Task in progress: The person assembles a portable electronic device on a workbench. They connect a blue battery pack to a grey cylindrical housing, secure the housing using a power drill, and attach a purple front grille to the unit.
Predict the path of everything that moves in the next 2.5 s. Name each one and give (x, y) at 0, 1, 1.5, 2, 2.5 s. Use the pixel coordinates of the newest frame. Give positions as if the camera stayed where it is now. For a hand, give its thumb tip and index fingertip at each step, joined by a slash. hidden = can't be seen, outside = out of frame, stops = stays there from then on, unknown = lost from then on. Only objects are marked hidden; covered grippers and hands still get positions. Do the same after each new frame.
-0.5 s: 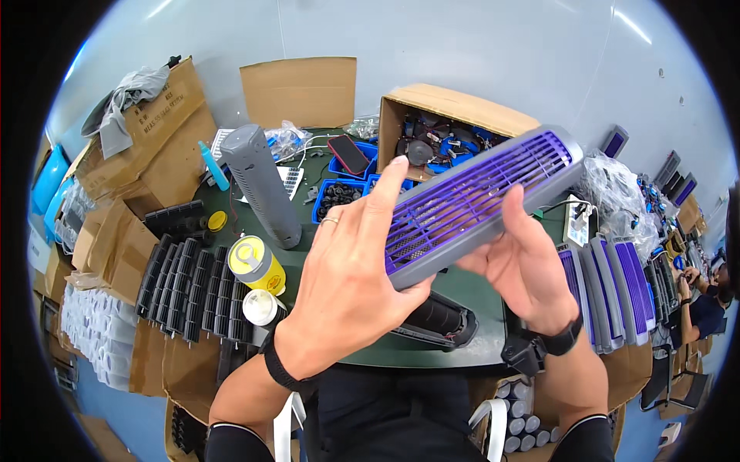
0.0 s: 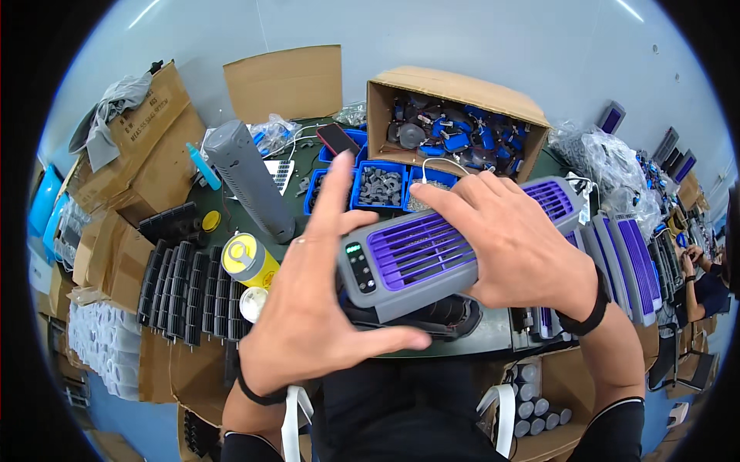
grey front panel with purple grille: (457, 246) (424, 258) (404, 268) (399, 275) (400, 281)
grey fan housing with black rotor and blue battery: (410, 320) (377, 290) (347, 283) (351, 278) (356, 282)
left hand: (422, 345)/(344, 165) (341, 328)/(312, 214) (360, 323)/(332, 208) (388, 321)/(359, 216) (374, 289)/(361, 239)
right hand: (455, 270)/(425, 189) (400, 311)/(403, 229) (394, 334)/(393, 230) (381, 345)/(398, 232) (400, 349)/(400, 240)

